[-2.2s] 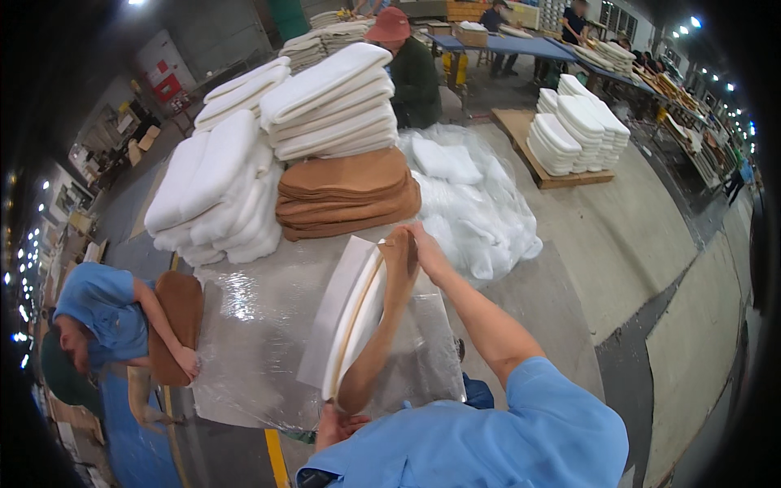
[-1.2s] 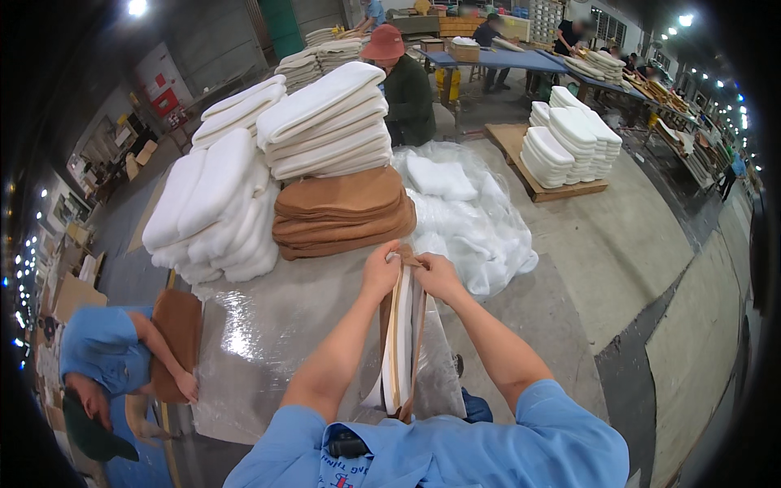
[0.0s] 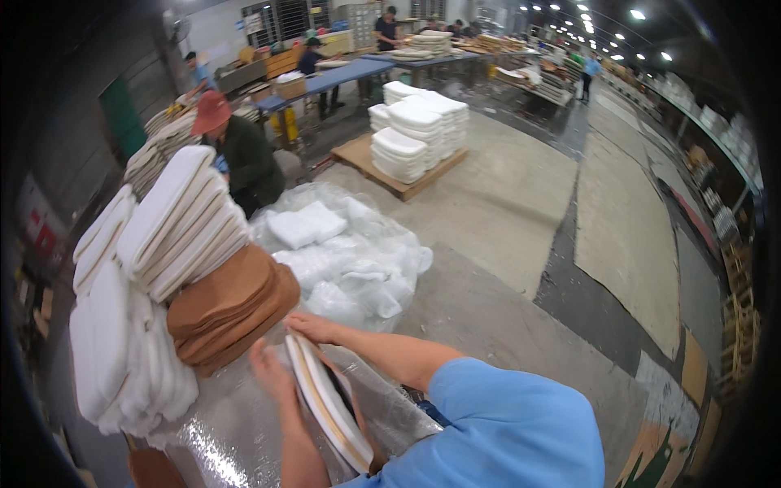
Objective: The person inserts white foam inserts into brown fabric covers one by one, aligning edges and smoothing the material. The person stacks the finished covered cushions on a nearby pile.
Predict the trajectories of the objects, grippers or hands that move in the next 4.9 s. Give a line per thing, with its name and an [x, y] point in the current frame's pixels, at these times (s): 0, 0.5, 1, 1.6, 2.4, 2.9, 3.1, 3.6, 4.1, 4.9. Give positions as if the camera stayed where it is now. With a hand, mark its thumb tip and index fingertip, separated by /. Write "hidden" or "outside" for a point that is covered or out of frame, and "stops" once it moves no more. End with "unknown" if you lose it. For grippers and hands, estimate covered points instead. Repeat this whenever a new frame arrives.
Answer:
brown covered cushion: [332, 403] [314, 422] [352, 414] [355, 422] [341, 416] [366, 432] [368, 430] outside hidden hidden
left hand: [270, 347]/[263, 338] [282, 479]/[269, 470] outside/[315, 486] outside outside outside outside/[388, 485] outside unknown
right hand: [282, 321]/[283, 328] [280, 325]/[288, 328] [350, 327]/[353, 333] [336, 317]/[335, 342] [324, 370]/[320, 371] [306, 389]/[301, 382] [302, 382]/[298, 374] [337, 472]/[336, 467] outside [427, 450]/[428, 450]

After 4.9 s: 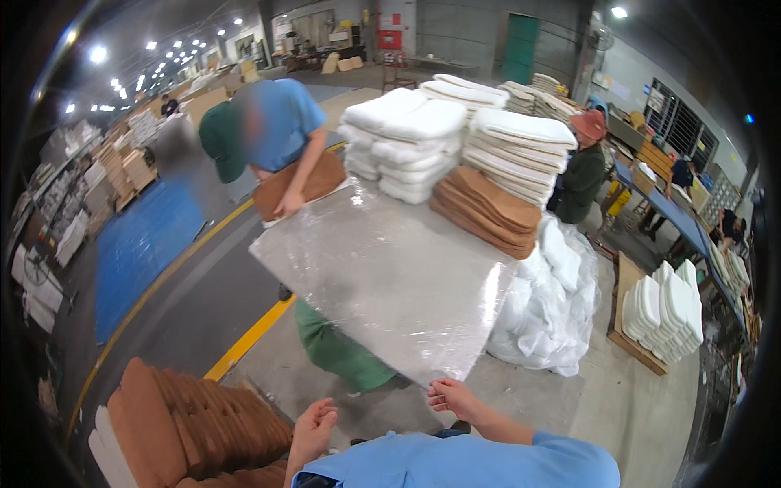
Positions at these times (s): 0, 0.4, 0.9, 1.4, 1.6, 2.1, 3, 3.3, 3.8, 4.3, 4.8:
white foam insert: [525, 127] [525, 127] [525, 127] [525, 127] [518, 130] [519, 128] [436, 329] [437, 345] [441, 341] [439, 339] [433, 341]
left hand: [333, 414]/[330, 400] [460, 386]/[454, 372] [461, 344]/[451, 328] [449, 322]/[438, 313] [455, 309]/[442, 303] [448, 312]/[434, 306] [349, 351]/[360, 350] [361, 372]/[371, 374] [422, 356]/[405, 337] [395, 350]/[376, 335] [340, 350]/[353, 353]
right hand: [432, 381]/[428, 385] [521, 359]/[514, 362] [564, 258]/[557, 261] [574, 143]/[573, 149] [565, 137]/[565, 148] [557, 127]/[553, 129] [509, 310]/[496, 301] [506, 303]/[493, 318] [475, 331]/[477, 302] [480, 312]/[483, 289] [494, 284]/[486, 297]

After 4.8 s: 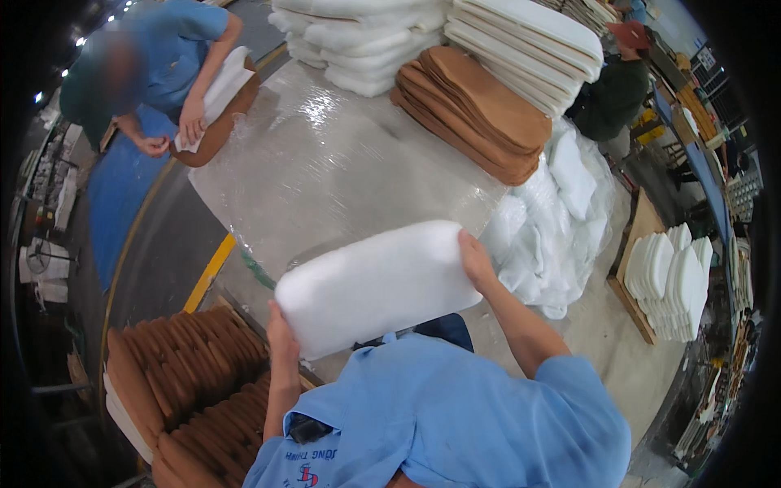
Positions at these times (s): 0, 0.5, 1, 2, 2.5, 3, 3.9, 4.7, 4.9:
white foam insert: [378, 285] [360, 279] [372, 286] [345, 307] [326, 328] [304, 364] [309, 365] [323, 360] [323, 360]
brown fabric cover: [491, 98] [491, 98] [491, 98] [480, 94] [450, 91] [345, 178] [393, 207] [257, 236] [251, 231]
left hand: [265, 299]/[285, 296] [249, 312]/[261, 306] [368, 305]/[349, 273] [369, 316]/[353, 278] [368, 302]/[354, 284] [353, 316]/[343, 302] [372, 328]/[366, 298] [199, 255]/[209, 237] [193, 258]/[202, 238]
right hand: [465, 227]/[455, 236] [473, 222]/[448, 234] [447, 193]/[449, 194] [495, 90]/[500, 93] [474, 48]/[464, 44] [383, 101]/[379, 102] [389, 175]/[394, 167] [302, 161]/[293, 140] [301, 147]/[293, 143]

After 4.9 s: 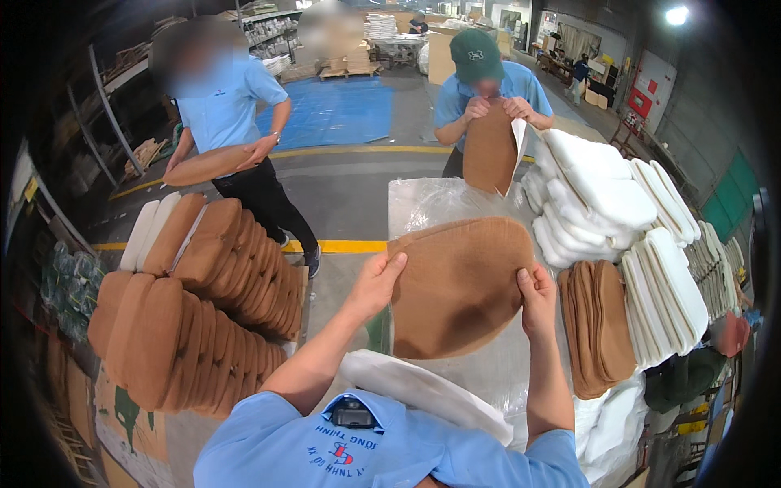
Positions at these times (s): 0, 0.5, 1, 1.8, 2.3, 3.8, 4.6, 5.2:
brown fabric cover: [459, 284] [456, 275] [455, 303] [448, 329] [445, 336] [473, 311] [478, 285] [474, 278]
left hand: [405, 254]/[417, 249] [398, 261]/[394, 260] [416, 291]/[430, 279] [426, 304]/[441, 290] [424, 297]/[428, 296] [432, 284]/[457, 281] [450, 269]/[483, 278] [414, 226]/[437, 232]
right hand: [522, 269]/[516, 261] [519, 270]/[510, 268] [518, 286]/[513, 277] [472, 275]/[452, 268] [444, 296]/[432, 310] [498, 229]/[490, 235] [523, 264]/[516, 242] [505, 310]/[508, 308]

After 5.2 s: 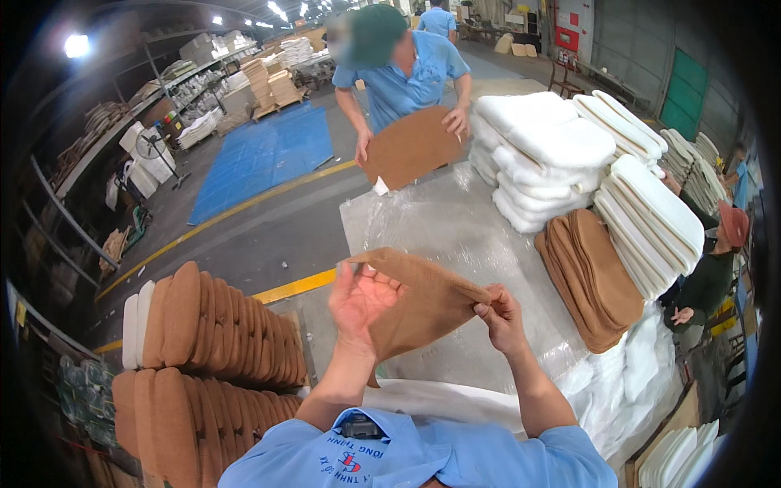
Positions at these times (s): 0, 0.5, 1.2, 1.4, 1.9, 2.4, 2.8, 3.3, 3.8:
brown fabric cover: [421, 296] [442, 277] [440, 303] [464, 318] [473, 334] [467, 359] [488, 347] [482, 398] [460, 391]
left hand: [349, 261]/[373, 259] [376, 257]/[396, 257] [425, 274]/[440, 261] [411, 255]/[429, 241] [460, 313]/[476, 301] [450, 358]/[464, 350] [422, 348]/[449, 339] [420, 383]/[458, 371] [387, 378]/[409, 377]
right hand: [477, 306]/[480, 303] [488, 285]/[488, 273] [493, 275]/[488, 262] [575, 320]/[577, 309] [537, 312]/[538, 284] [535, 322]/[524, 316] [559, 324]/[550, 315] [576, 396]/[575, 379] [407, 343]/[407, 360]

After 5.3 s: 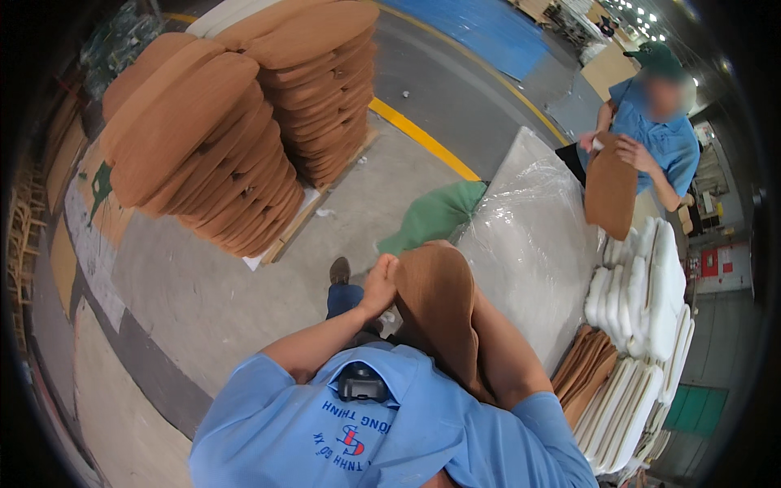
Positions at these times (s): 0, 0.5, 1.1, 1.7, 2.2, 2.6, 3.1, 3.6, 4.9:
white foam insert: [472, 379] [472, 379] [472, 379] [472, 379] [472, 379] [472, 379] [474, 414] [481, 423] [480, 420]
brown fabric cover: [439, 307] [452, 329] [504, 335] [486, 333] [470, 352] [505, 386] [498, 419] [447, 355] [469, 392]
left hand: [398, 259]/[399, 261] [389, 291]/[406, 276] [415, 282]/[431, 273] [415, 279]/[425, 269] [451, 231]/[449, 234] [502, 328]/[480, 315] [500, 423]/[497, 430] [494, 428]/[497, 436] [486, 426]/[485, 432]
right hand: [423, 255]/[419, 253] [517, 405]/[518, 376] [562, 406]/[560, 408] [534, 423]/[539, 420] [475, 451]/[487, 445] [467, 442]/[487, 436] [464, 438]/[471, 437] [448, 408]/[454, 383] [462, 424]/[474, 403]

